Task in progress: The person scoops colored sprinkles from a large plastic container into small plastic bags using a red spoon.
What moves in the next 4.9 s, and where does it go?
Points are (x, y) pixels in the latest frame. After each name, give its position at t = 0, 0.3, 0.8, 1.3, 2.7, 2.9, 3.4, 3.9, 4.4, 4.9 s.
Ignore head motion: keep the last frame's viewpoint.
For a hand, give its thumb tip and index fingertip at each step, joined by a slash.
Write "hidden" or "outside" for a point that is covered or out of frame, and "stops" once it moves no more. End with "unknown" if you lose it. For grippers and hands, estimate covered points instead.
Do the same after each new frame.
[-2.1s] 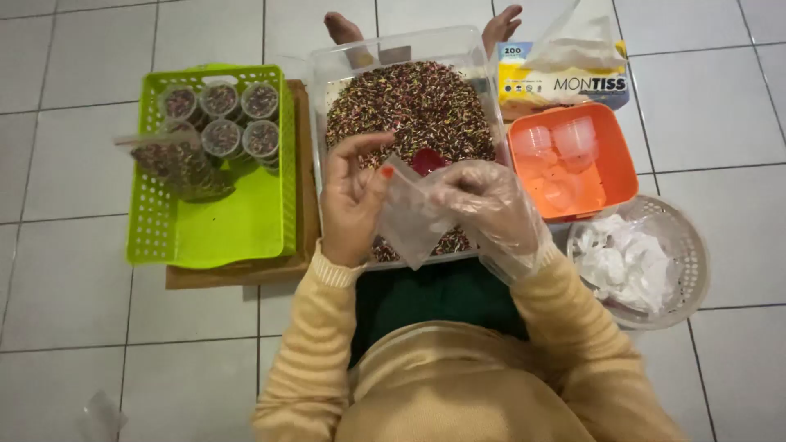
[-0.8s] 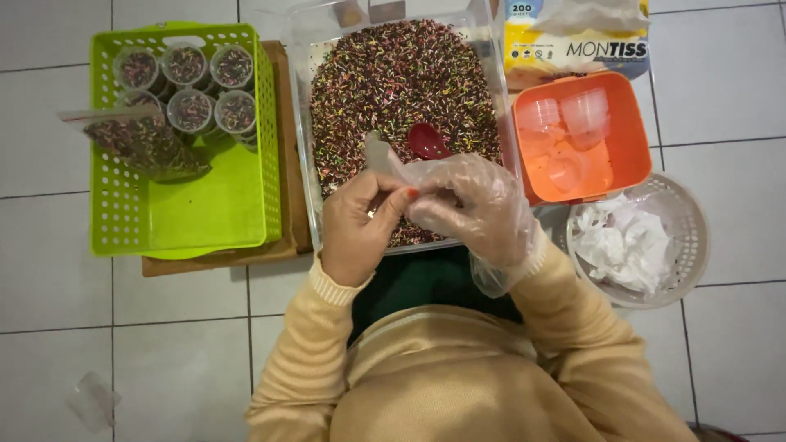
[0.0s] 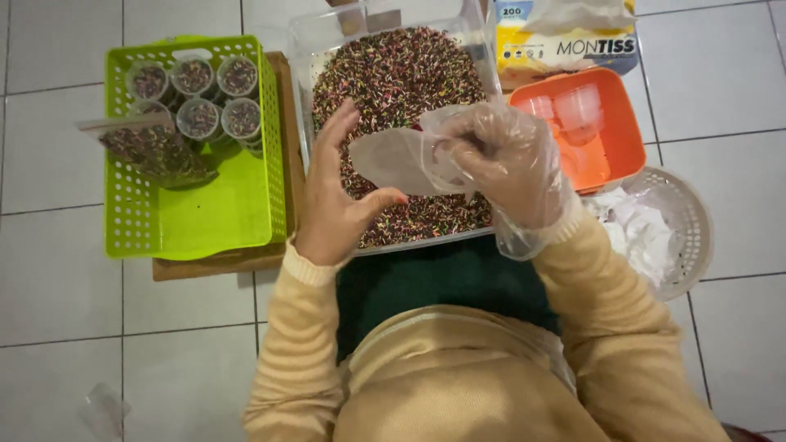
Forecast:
small clear plastic bag: (403, 161) (409, 161) (395, 182) (379, 166) (358, 164) (346, 163) (351, 166) (364, 145) (376, 140) (375, 141)
red spoon: (432, 141) (432, 141) (432, 141) (432, 141) (432, 141) (431, 139) (435, 138) (438, 112) (423, 101) (442, 101)
left hand: (412, 193)/(354, 112) (389, 172)/(380, 177) (399, 232)/(417, 117) (404, 205)/(391, 108) (387, 172)/(361, 115) (376, 170)/(336, 120) (371, 179)/(331, 124) (386, 155)/(350, 99) (393, 157)/(360, 104) (393, 153)/(358, 105)
right hand: (451, 136)/(445, 135) (450, 106)/(441, 105) (381, 169)/(366, 152) (416, 171)/(401, 146) (410, 157)/(400, 125) (457, 144)/(452, 142) (454, 159)/(457, 150) (446, 128)/(440, 118) (475, 144)/(427, 103) (463, 123)/(452, 94)

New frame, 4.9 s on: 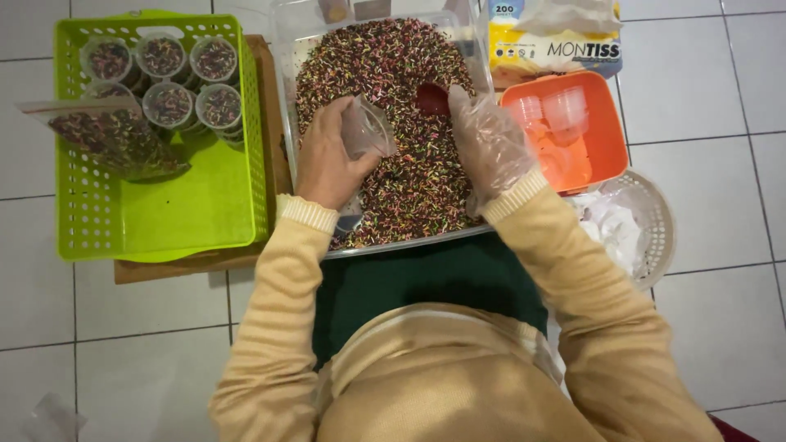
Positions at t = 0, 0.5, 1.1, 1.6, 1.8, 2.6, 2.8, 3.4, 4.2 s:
red spoon: (434, 99) (431, 105) (421, 100) (424, 119) (409, 113) (426, 121) (421, 112) (418, 105) (420, 92)
right hand: (457, 123)/(449, 92) (461, 124)/(448, 99) (434, 124)/(439, 123) (449, 133)/(437, 113) (449, 125)/(422, 111) (452, 135)/(441, 123) (459, 124)/(444, 110) (448, 115)/(449, 99) (441, 112)/(439, 95)

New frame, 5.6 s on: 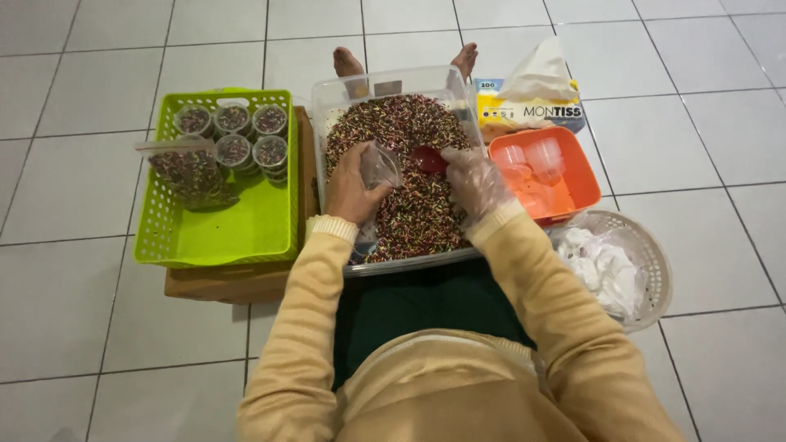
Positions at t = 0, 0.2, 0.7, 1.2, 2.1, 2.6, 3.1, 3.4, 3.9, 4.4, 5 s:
red spoon: (430, 160) (431, 144) (432, 145) (430, 160) (428, 161) (402, 155) (432, 168) (430, 164) (430, 156) (427, 168) (429, 156)
right hand: (448, 157)/(443, 137) (456, 158)/(450, 138) (439, 148)/(449, 141) (444, 163)/(433, 162) (438, 161)/(425, 163) (432, 162)/(420, 154) (445, 180)/(444, 171) (452, 170)/(438, 158) (447, 163)/(465, 140) (444, 171)/(436, 153) (440, 161)/(449, 152)

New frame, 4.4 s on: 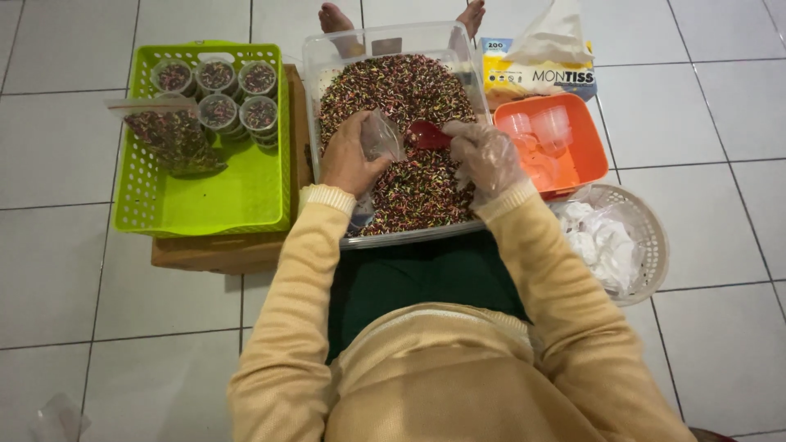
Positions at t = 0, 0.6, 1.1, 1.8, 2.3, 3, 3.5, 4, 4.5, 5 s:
red spoon: (429, 135) (430, 123) (426, 138) (431, 120) (422, 125) (428, 139) (403, 126) (443, 138) (432, 141) (405, 125)
right hand: (447, 139)/(438, 119) (442, 129)/(451, 119) (448, 145)/(441, 127) (443, 129)/(444, 124) (452, 134)/(442, 117) (450, 143)/(441, 134) (451, 121)/(443, 120) (459, 140)/(460, 136) (446, 150)/(436, 140) (436, 130)/(434, 133)

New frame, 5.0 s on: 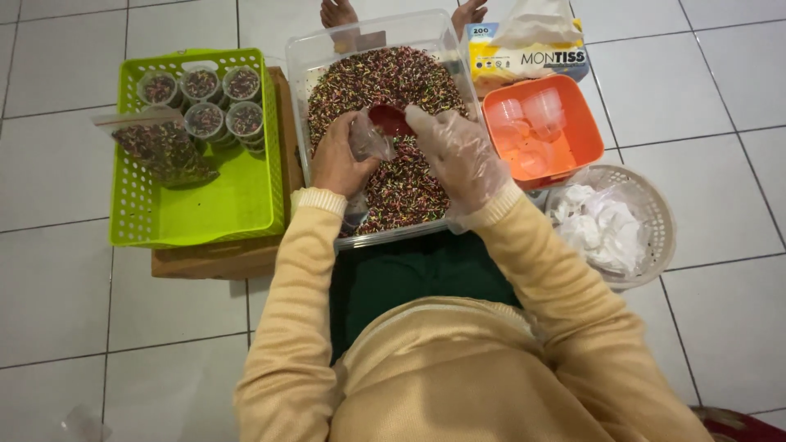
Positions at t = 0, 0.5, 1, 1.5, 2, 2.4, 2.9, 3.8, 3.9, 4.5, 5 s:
red spoon: (391, 120) (414, 131) (411, 136) (386, 124) (414, 134) (410, 126) (423, 118) (390, 125) (404, 118) (412, 139) (398, 119)
right hand: (422, 122)/(421, 126) (432, 134)/(432, 125) (428, 150)/(419, 137) (420, 124)/(419, 119) (428, 141)/(420, 130) (437, 126)/(430, 107) (434, 124)/(427, 112) (429, 130)/(421, 125) (434, 121)/(421, 111) (436, 137)/(426, 123) (426, 129)/(412, 120)

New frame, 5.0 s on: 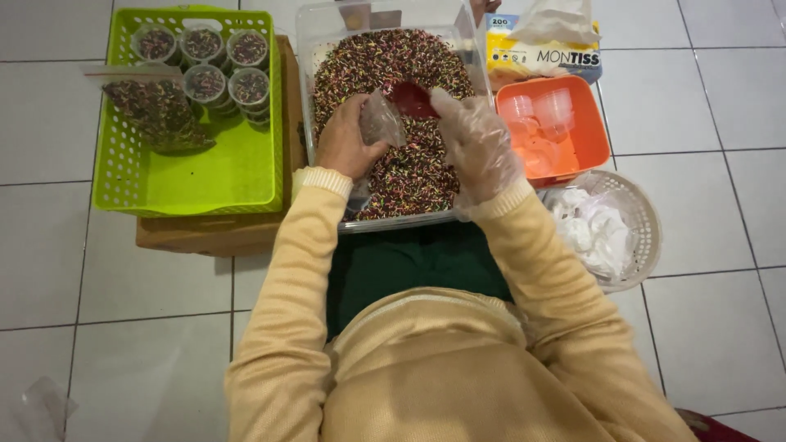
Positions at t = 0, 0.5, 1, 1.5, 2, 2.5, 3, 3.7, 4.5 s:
red spoon: (413, 101) (424, 122) (404, 108) (427, 110) (410, 109) (427, 116) (406, 109) (435, 130) (430, 122)
right hand: (440, 114)/(427, 103) (446, 131)/(434, 116) (436, 117)/(424, 106) (447, 101)/(475, 69) (445, 121)/(436, 99) (418, 176)/(448, 110) (436, 122)/(418, 102) (460, 136)/(448, 125) (453, 125)/(441, 119)

